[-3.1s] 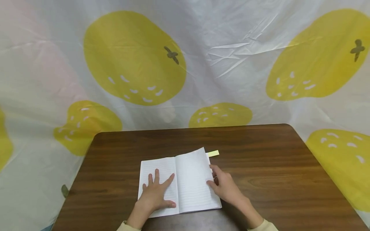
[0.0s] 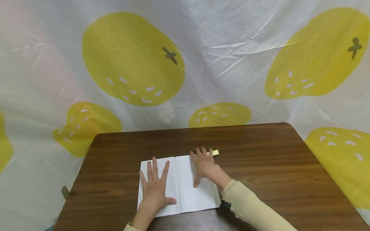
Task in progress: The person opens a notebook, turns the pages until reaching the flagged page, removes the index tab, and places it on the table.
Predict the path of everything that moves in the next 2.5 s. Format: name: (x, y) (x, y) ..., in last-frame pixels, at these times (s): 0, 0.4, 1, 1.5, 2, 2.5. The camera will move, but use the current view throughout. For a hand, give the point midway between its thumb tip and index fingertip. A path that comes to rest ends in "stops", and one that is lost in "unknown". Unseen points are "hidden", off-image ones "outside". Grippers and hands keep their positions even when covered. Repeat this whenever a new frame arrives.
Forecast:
right hand: (194, 166) (194, 167) (198, 168) (203, 174) (210, 168) (207, 169)

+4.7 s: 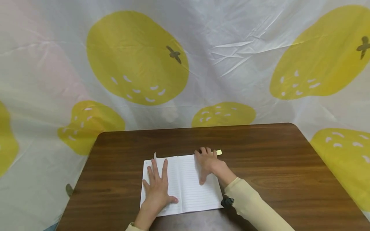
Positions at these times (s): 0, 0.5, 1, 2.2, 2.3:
right hand: (199, 165) (199, 165) (199, 167) (201, 174) (201, 175)

